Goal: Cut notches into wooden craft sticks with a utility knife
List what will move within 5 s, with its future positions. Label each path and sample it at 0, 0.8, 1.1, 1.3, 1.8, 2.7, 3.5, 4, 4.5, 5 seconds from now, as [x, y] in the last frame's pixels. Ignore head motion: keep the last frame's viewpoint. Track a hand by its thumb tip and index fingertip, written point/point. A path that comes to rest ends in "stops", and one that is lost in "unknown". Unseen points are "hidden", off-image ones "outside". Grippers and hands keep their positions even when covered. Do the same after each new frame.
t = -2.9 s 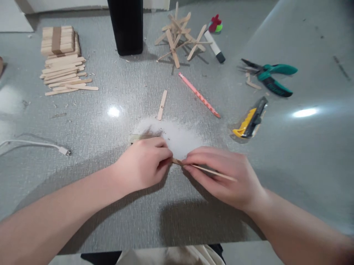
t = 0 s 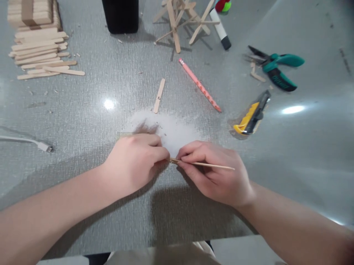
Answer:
wooden craft stick with a center slot: [204, 164] [203, 167] [202, 166] [202, 169] [199, 168] [203, 166] [229, 162] [225, 172] [224, 173] [235, 174]
wooden craft stick with a side notch: [172, 160] [174, 163] [174, 163] [174, 164] [173, 164] [174, 163] [174, 164] [183, 160] [182, 165] [180, 157]
left hand: [163, 155]/[164, 162] [164, 152]/[160, 161] [163, 152]/[160, 160] [165, 152]/[160, 161] [165, 152]/[160, 161] [164, 152]/[159, 162] [170, 155]/[167, 160] [180, 160]/[176, 162] [175, 163]/[175, 168] [176, 162]/[177, 158]
right hand: [181, 160]/[184, 168] [180, 162]/[182, 169] [180, 162]/[183, 170] [180, 162]/[182, 171] [178, 161]/[184, 175] [179, 162]/[184, 173] [206, 154]/[191, 151] [192, 162]/[189, 169] [191, 165]/[186, 174] [193, 163]/[191, 164]

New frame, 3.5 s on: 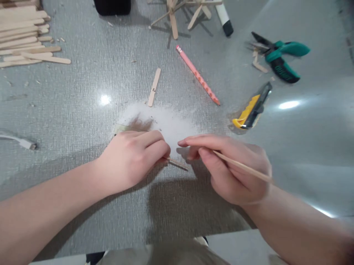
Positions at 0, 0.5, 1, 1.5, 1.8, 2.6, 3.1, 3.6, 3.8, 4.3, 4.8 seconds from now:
wooden craft stick with a center slot: [226, 158] [221, 170] [220, 170] [232, 172] [215, 164] [192, 154] [185, 150] [183, 151] [167, 156] [173, 155] [166, 158]
wooden craft stick with a side notch: [169, 160] [178, 157] [176, 162] [174, 154] [171, 154] [162, 159] [162, 159] [160, 163] stops
left hand: [165, 152]/[161, 156] [174, 157]/[171, 159] [169, 160]/[169, 166] [170, 159]/[171, 155] [163, 151]/[166, 154] [157, 152]/[159, 159] [158, 148]/[153, 154] [157, 149]/[152, 157] [159, 151]/[155, 158] [159, 150]/[157, 160] [161, 152]/[156, 161]
right hand: [202, 150]/[185, 147] [186, 159]/[184, 166] [186, 162]/[181, 172] [188, 160]/[185, 162] [181, 157]/[178, 157] [178, 157]/[182, 163] [177, 149]/[179, 155] [177, 151]/[177, 160] [179, 151]/[170, 161] [173, 156]/[171, 166] [171, 153]/[172, 164]

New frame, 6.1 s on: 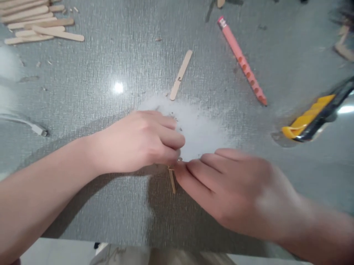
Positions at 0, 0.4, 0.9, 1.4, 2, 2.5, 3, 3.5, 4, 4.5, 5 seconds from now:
wooden craft stick with a center slot: hidden [188, 166] [196, 154] [185, 158] [180, 161] [191, 160] [195, 151] [199, 142] [203, 134] [228, 117] [228, 117]
wooden craft stick with a side notch: [171, 172] [172, 172] [179, 162] [179, 164] [178, 165] [180, 164] [181, 165] [178, 165] [183, 171] [189, 169] [191, 167]
left hand: [180, 150]/[161, 163] [178, 158]/[169, 165] [179, 147]/[172, 155] [181, 153]/[170, 157] [181, 154]/[165, 159] [179, 155]/[169, 161] [183, 153]/[166, 160] [181, 149]/[158, 162] [182, 153]/[171, 162] [183, 166]/[170, 170] [183, 160]/[175, 167]
right hand: [188, 173]/[185, 176] [196, 164]/[203, 179] [197, 152]/[195, 160] [192, 153]/[190, 161] [193, 160]/[197, 174] [205, 159]/[199, 165] unknown

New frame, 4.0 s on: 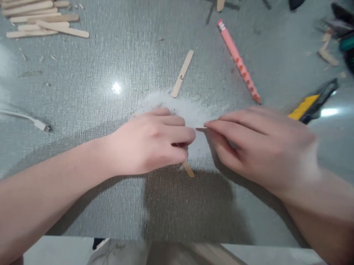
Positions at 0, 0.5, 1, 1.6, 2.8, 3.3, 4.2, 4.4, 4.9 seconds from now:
wooden craft stick with a center slot: [204, 130] [227, 113] stops
wooden craft stick with a side notch: [185, 165] [190, 163] [193, 160] [193, 158] [197, 153] [201, 154] [234, 174] [226, 168] [231, 138]
left hand: [185, 147]/[173, 157] [186, 159]/[173, 164] [186, 154]/[178, 161] [177, 138]/[185, 147] [198, 156]/[193, 158] [207, 162]/[197, 148] [210, 162]/[239, 182] [208, 156]/[221, 168] [206, 159]/[214, 174]
right hand: [210, 131]/[208, 132] [196, 168]/[197, 175] [198, 161]/[194, 166] [199, 159]/[197, 166] [217, 154]/[216, 163] [216, 160]/[212, 169] [234, 181]/[252, 199] [231, 180]/[243, 193] [229, 152]/[241, 153]

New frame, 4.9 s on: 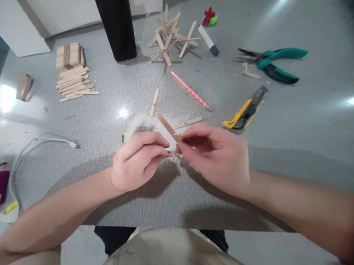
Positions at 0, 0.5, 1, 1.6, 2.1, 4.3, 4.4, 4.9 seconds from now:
wooden craft stick with a side notch: [175, 135] [178, 123] [179, 130] [174, 132] [167, 142] [170, 147] [171, 147] [172, 149]
yellow and black utility knife: [246, 111] [246, 111] [246, 111] [246, 111] [246, 111] [241, 160] [237, 158] [258, 150]
left hand: [164, 149]/[165, 154] [153, 156]/[161, 151] [157, 204]/[149, 164] [123, 181]/[120, 159] [156, 143]/[161, 139] [164, 155]/[168, 153] [163, 154]/[168, 152] [165, 157]/[171, 154]
right hand: [178, 144]/[178, 142] [182, 132]/[184, 130] [182, 137]/[181, 132] [178, 140]/[176, 134] [173, 143]/[169, 143] [225, 165]/[226, 159] [220, 158]/[225, 156] [215, 146]/[229, 144]

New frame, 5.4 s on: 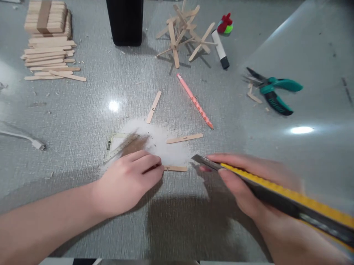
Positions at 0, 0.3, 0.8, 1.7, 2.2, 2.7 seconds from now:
yellow and black utility knife: [271, 195] [258, 190] [233, 200] [224, 200] [219, 201] [200, 207]
left hand: [156, 170]/[163, 173] [157, 170]/[163, 174] [158, 172]/[163, 177] [159, 172]/[158, 181] [158, 171]/[157, 184] [152, 165]/[159, 176]
right hand: [211, 167]/[204, 162] [192, 170]/[191, 168] [183, 176]/[178, 179] [183, 179]/[177, 182] [182, 180]/[175, 186] [180, 187]/[169, 188]

